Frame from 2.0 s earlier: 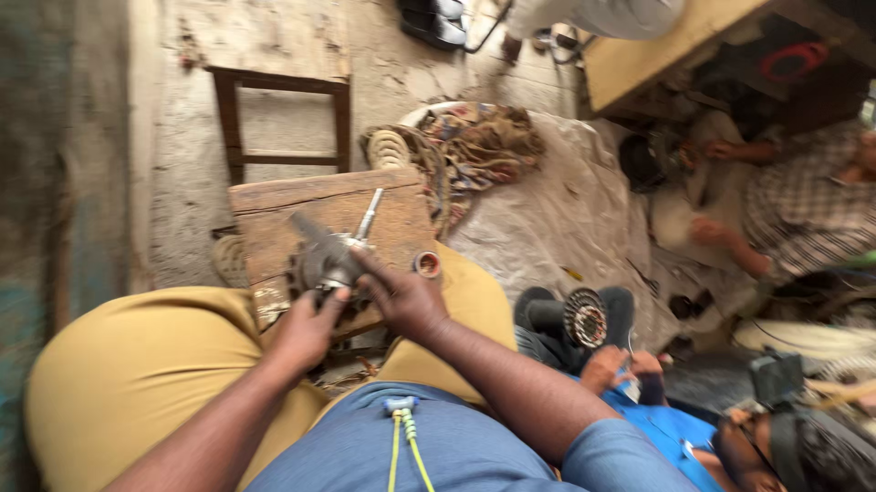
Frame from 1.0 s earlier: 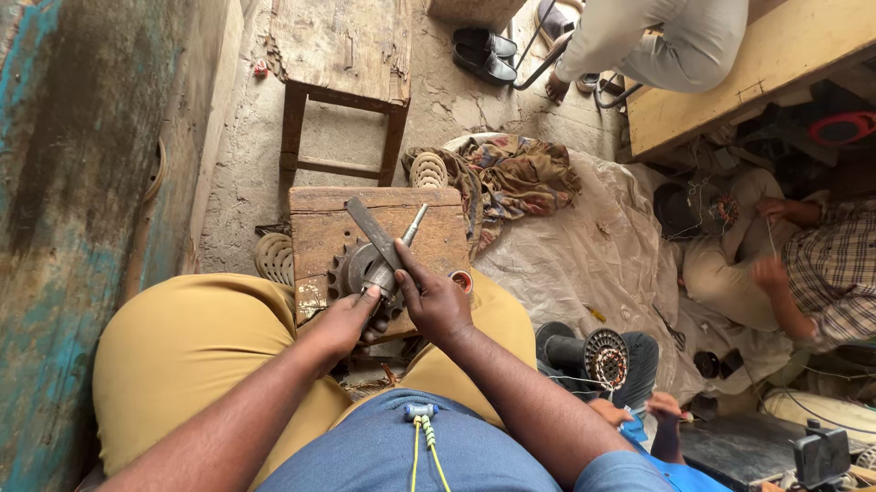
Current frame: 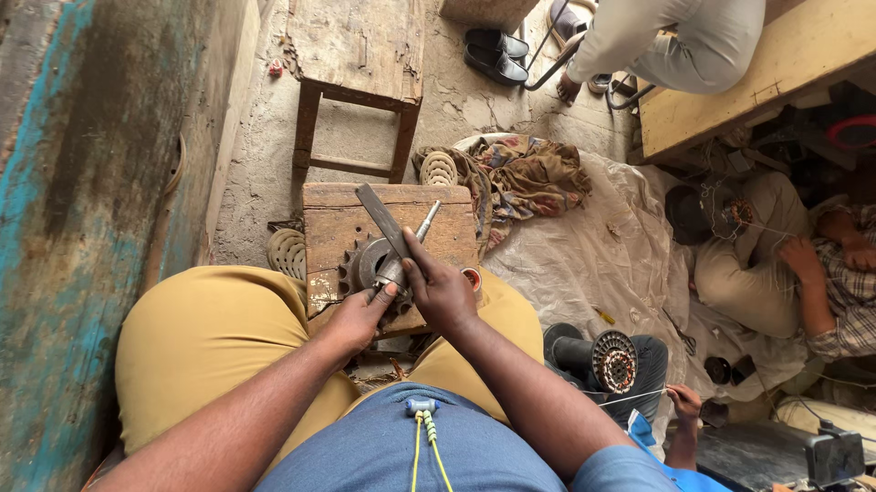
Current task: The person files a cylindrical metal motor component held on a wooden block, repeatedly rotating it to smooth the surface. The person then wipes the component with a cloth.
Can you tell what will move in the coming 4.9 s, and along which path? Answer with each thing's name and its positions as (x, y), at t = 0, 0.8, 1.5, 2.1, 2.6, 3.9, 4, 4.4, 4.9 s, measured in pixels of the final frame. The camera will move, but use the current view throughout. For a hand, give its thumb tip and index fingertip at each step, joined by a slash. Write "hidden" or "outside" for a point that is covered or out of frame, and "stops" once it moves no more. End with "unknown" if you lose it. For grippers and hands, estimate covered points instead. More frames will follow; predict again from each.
cylindrical metal rotor with shaft: (396, 268) (408, 268) (404, 265) (407, 265) (409, 268) stops
flat metal file: (387, 227) (411, 271) (415, 277) (416, 281) (418, 264) (411, 271) (406, 249) (419, 280) (415, 274)
left hand: (393, 286)/(393, 311) (406, 292)/(390, 307) (401, 289)/(392, 296) (403, 291)/(395, 304) (407, 292)/(395, 302) (411, 298)/(395, 309) (411, 298)/(393, 311) (416, 306)/(392, 310) (414, 307)/(391, 312)
right hand: (405, 266)/(407, 233) (427, 303)/(428, 266) (433, 316)/(434, 281) (430, 317)/(432, 279) (433, 303)/(437, 265) (432, 311)/(432, 273) (427, 287)/(429, 252) (435, 316)/(435, 279) (428, 310)/(432, 273)

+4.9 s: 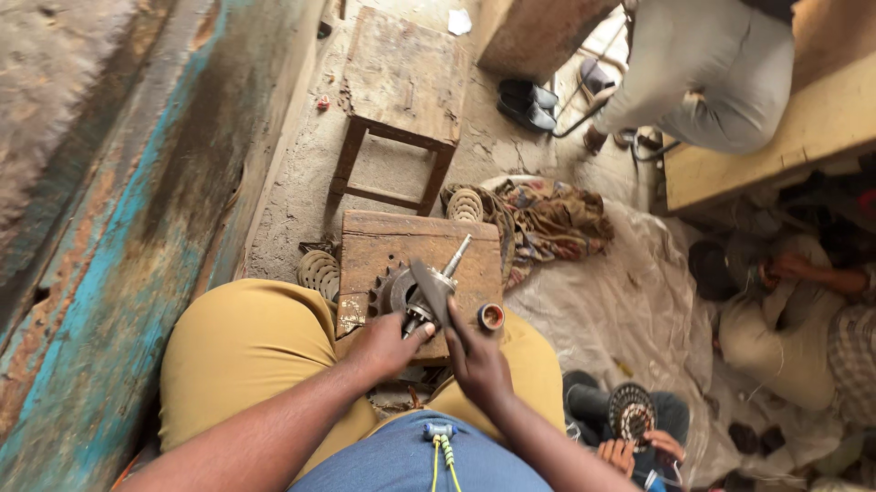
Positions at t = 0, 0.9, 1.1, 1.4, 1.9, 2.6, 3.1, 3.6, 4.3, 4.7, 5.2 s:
flat metal file: (435, 297) (429, 277) (428, 268) (428, 296) (432, 302) (430, 294) (437, 292) (428, 261) (440, 283) (432, 261) (435, 278)
right hand: (446, 332)/(451, 297) (444, 312)/(447, 279) (444, 306)/(447, 273) (446, 332)/(447, 298) (447, 338)/(449, 303) (447, 332)/(448, 299) (448, 333)/(449, 296) (443, 301)/(442, 267) (449, 324)/(453, 288) (444, 302)/(447, 266) (447, 319)/(448, 284)

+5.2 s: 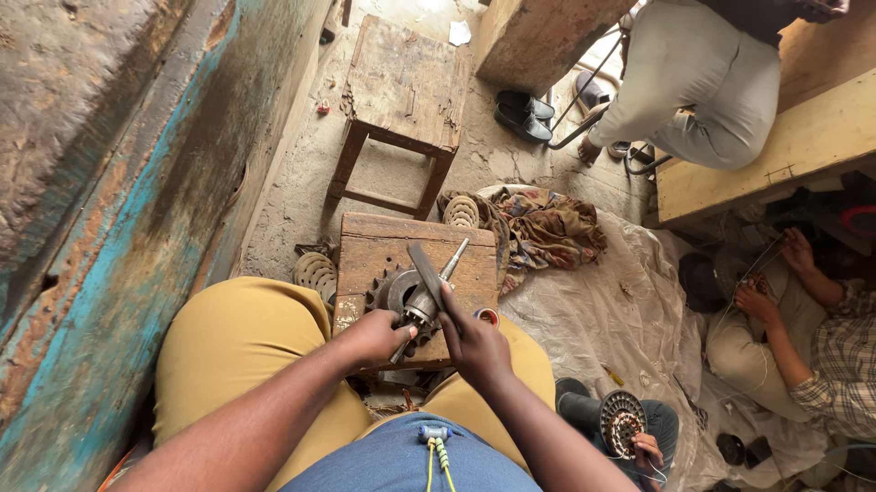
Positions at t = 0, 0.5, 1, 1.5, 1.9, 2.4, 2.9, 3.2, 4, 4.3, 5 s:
flat metal file: (431, 280) (431, 306) (443, 320) (430, 296) (430, 263) (433, 271) (428, 290) (428, 299) (417, 296) (421, 296) (421, 305)
left hand: (417, 331)/(406, 338) (418, 336)/(401, 337) (420, 340)/(401, 336) (416, 327)/(411, 339) (415, 330)/(398, 332) (417, 338)/(391, 325) (413, 330)/(399, 335) (416, 332)/(400, 327) (414, 334)/(396, 328) (414, 334)/(392, 322) (411, 325)/(403, 340)
right hand: (442, 321)/(444, 287) (446, 346)/(445, 311) (454, 357)/(454, 320) (442, 338)/(442, 301) (442, 305)/(443, 271) (443, 313)/(446, 279) (442, 332)/(440, 296) (442, 335)/(439, 299) (433, 334)/(430, 297) (436, 332)/(434, 296) (439, 346)/(435, 308)

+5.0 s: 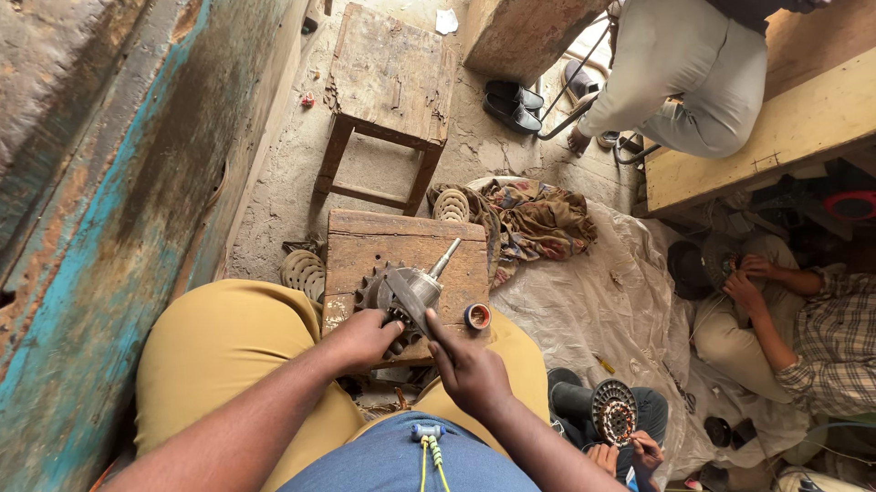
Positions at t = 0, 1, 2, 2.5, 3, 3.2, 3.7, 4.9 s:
flat metal file: (413, 306) (409, 274) (421, 295) (429, 317) (429, 299) (426, 308) (432, 312) (432, 299)
left hand: (403, 326)/(396, 341) (406, 333)/(385, 330) (406, 331)/(390, 330) (410, 334)/(392, 329) (412, 339)/(388, 328) (413, 341)/(386, 329) (410, 340)/(392, 339) (395, 348)/(382, 335)
right hand: (432, 347)/(428, 309) (423, 310)/(420, 274) (436, 337)/(437, 302) (441, 357)/(440, 318) (442, 343)/(443, 305) (441, 350)/(441, 313) (444, 352)/(444, 314) (445, 341)/(445, 303)

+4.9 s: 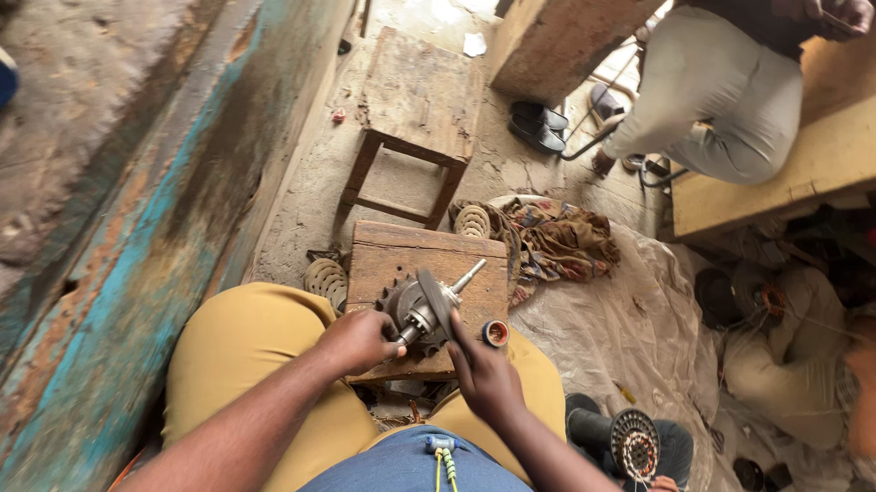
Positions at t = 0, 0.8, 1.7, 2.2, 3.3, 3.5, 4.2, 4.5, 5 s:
flat metal file: (439, 306) (432, 323) (429, 291) (431, 271) (437, 257) (434, 294) (431, 300) (423, 327) (461, 308)
right hand: (451, 348)/(452, 310) (445, 366)/(447, 328) (440, 337)/(445, 299) (439, 313)/(445, 278) (448, 299)/(449, 269) (448, 336)/(450, 300) (444, 344)/(446, 308) (441, 368)/(443, 328) (462, 355)/(473, 312)

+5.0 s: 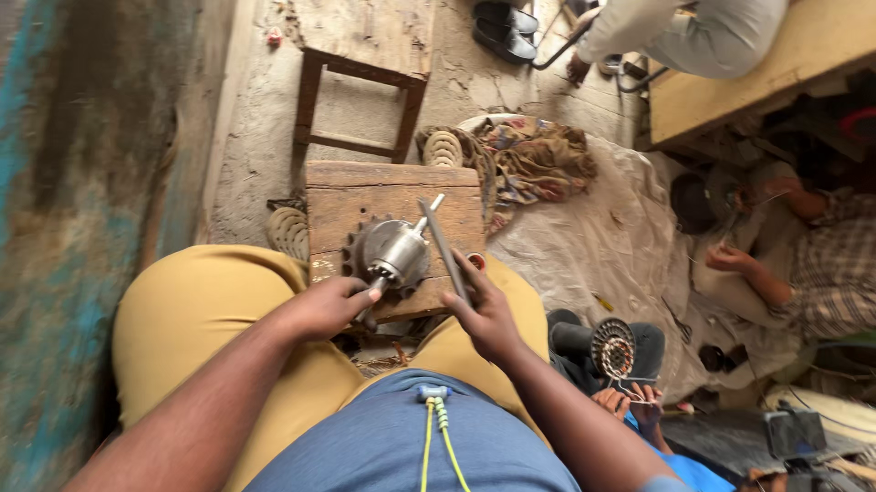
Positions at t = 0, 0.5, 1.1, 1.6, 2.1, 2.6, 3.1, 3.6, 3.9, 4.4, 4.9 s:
cylindrical metal rotor with shaft: (401, 254) (396, 255) (399, 256) (399, 257) (400, 262) (379, 297) (283, 413) outside stops
flat metal file: (445, 251) (428, 281) (412, 266) (402, 263) (466, 234) (464, 241) (432, 297) (348, 447) stops
left hand: (378, 294)/(370, 301) (381, 289)/(376, 307) (382, 294)/(374, 308) (379, 295)/(370, 306) (399, 295)/(387, 297) (410, 287)/(382, 272) (434, 389)/(416, 294) (231, 265)/(294, 183) (252, 234)/(331, 200) (271, 249)/(347, 210) (260, 221)/(318, 209)
right hand: (449, 300)/(458, 255) (454, 325)/(448, 286) (446, 311)/(430, 264) (438, 307)/(425, 265) (463, 263)/(473, 234) (459, 295)/(468, 261) (473, 248)/(459, 226) outside/(110, 402) unknown

